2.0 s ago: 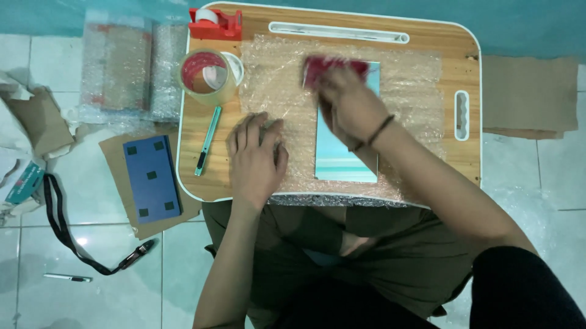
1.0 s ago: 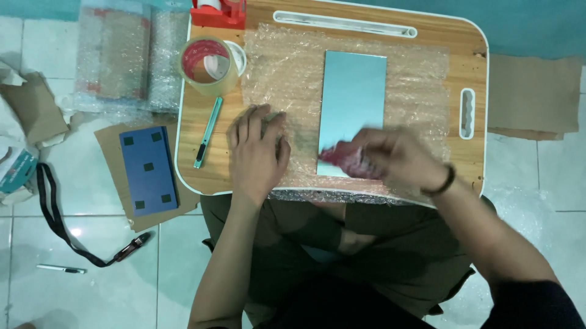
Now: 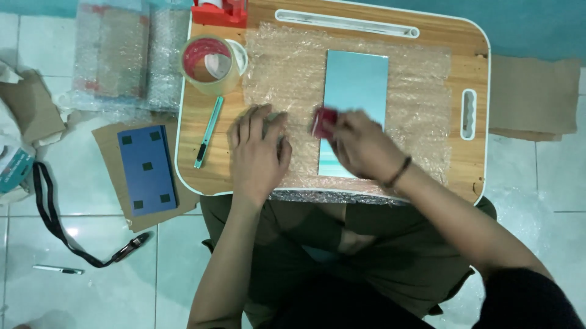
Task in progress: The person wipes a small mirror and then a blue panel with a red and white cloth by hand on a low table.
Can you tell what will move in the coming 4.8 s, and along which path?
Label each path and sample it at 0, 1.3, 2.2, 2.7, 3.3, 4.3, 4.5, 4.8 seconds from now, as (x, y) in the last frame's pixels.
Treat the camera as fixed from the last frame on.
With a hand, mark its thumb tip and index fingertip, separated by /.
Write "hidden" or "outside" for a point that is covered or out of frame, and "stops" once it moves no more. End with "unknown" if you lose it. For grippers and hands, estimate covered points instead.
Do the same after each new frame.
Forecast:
red and white cloth: (328, 124) (327, 84) (349, 112) (364, 76) (363, 181) (349, 167) (350, 167) (356, 131)
right hand: (333, 136)/(328, 129) (333, 85)/(337, 94) (365, 126)/(351, 120) (377, 85)/(367, 78) (379, 195)/(356, 190) (364, 185)/(352, 182) (359, 174)/(353, 154) (372, 132)/(367, 120)

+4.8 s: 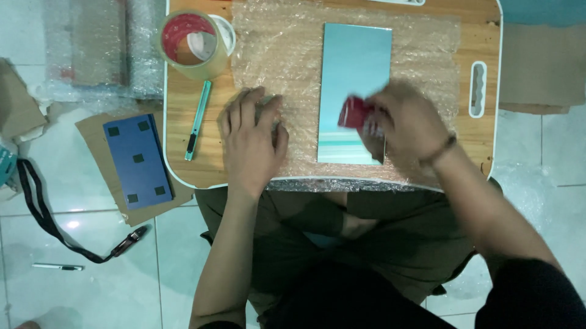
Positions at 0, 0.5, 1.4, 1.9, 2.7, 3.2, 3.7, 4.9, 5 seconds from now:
red and white cloth: (357, 112) (341, 159) (344, 93) (323, 69) (316, 88) (319, 46) (343, 24) (361, 29) (333, 74)
right hand: (375, 114)/(370, 100) (352, 168)/(348, 153) (347, 109)/(351, 102) (331, 80)/(330, 72) (325, 98)/(319, 90) (327, 53)/(324, 47) (351, 35)/(350, 32) (368, 21)/(369, 21) (342, 85)/(339, 78)

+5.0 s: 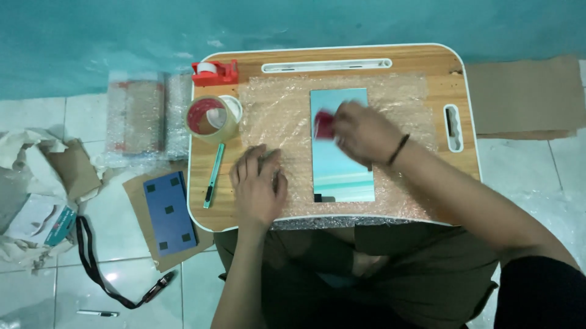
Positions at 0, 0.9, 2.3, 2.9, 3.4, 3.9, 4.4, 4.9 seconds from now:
red and white cloth: (326, 126) (352, 89) (346, 107) (337, 171) (331, 132) (339, 130) (310, 165) (313, 78)
right hand: (334, 134)/(332, 129) (364, 97)/(359, 90) (354, 111)/(354, 111) (355, 182)/(346, 174) (347, 147)/(341, 138) (358, 140)/(348, 131) (314, 172)/(310, 167) (321, 78)/(322, 80)

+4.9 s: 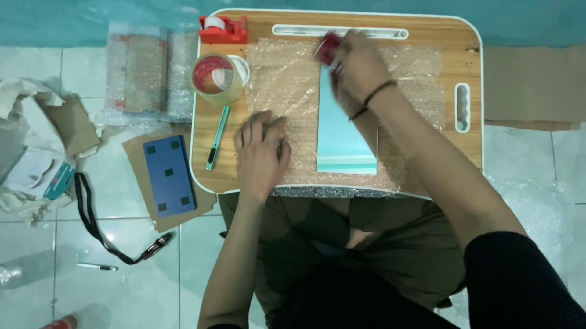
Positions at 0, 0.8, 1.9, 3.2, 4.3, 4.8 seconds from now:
red and white cloth: (329, 50) (334, 93) (415, 183) (393, 166) (438, 138) (444, 135)
small rectangular mirror with blue back: (348, 114) (348, 114) (356, 118) (361, 115) (405, 110) (406, 113)
left hand: (285, 143)/(282, 119) (285, 142)/(285, 121) (386, 146)/(337, 100) (338, 121)/(342, 111) (443, 122)/(379, 97) (452, 117)/(381, 97)
right hand: (337, 50)/(338, 53) (333, 105)/(334, 98) (409, 184)/(414, 164) (396, 161)/(394, 137) (421, 134)/(427, 114) (427, 132)/(428, 99)

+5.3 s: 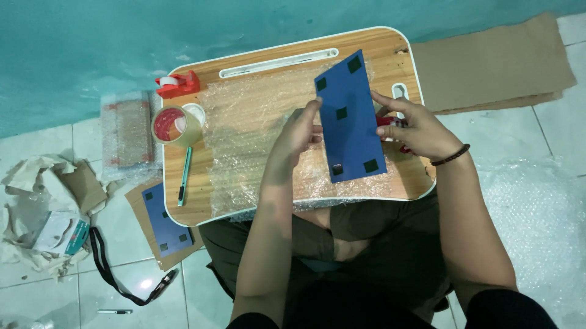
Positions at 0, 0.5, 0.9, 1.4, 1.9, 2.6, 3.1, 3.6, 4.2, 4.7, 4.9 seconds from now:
red and white cloth: (391, 128) (392, 130) (393, 130) (393, 129) (381, 141) (378, 152) (378, 151) (384, 150) stops
small rectangular mirror with blue back: (349, 116) (349, 117) (350, 118) (352, 116) (337, 121) (333, 128) (334, 127) (331, 129) stops
left hand: (323, 95)/(312, 109) (312, 95)/(315, 118) (309, 93)/(318, 118) (314, 98)/(319, 115) (293, 104)/(302, 115) (293, 107)/(301, 120) (297, 107)/(303, 121) (299, 108)/(304, 122) stops
right hand: (373, 131)/(372, 97) (379, 125)/(374, 99) (382, 124)/(378, 101) (381, 121)/(380, 99) (368, 130)/(368, 105) (365, 136)/(358, 113) (366, 135)/(359, 113) (372, 139)/(356, 121) stops

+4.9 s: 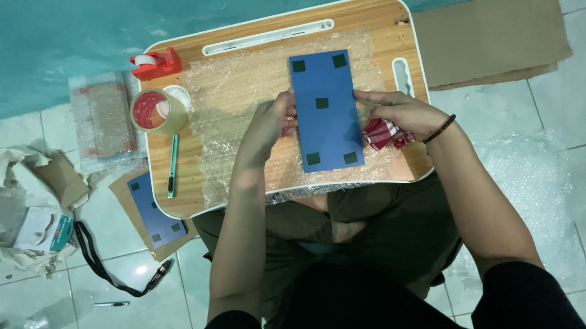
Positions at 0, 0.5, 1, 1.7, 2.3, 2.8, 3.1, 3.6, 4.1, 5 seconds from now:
red and white cloth: (385, 133) (382, 131) (384, 140) (376, 146) (405, 138) (429, 115) (395, 67) (329, 95) (335, 89) (335, 89)
left hand: (296, 88)/(298, 102) (307, 89)/(301, 101) (314, 103)/(300, 106) (318, 141)/(304, 120) (325, 156)/(313, 128) (321, 158)/(312, 136) (318, 156)/(312, 138) (315, 157)/(313, 141) stops
right hand: (371, 117)/(353, 93) (368, 114)/(355, 91) (369, 128)/(355, 96) (365, 128)/(354, 93) (422, 120)/(409, 94) (440, 98)/(434, 98) (405, 60)/(403, 58) (333, 114)/(329, 103) stops

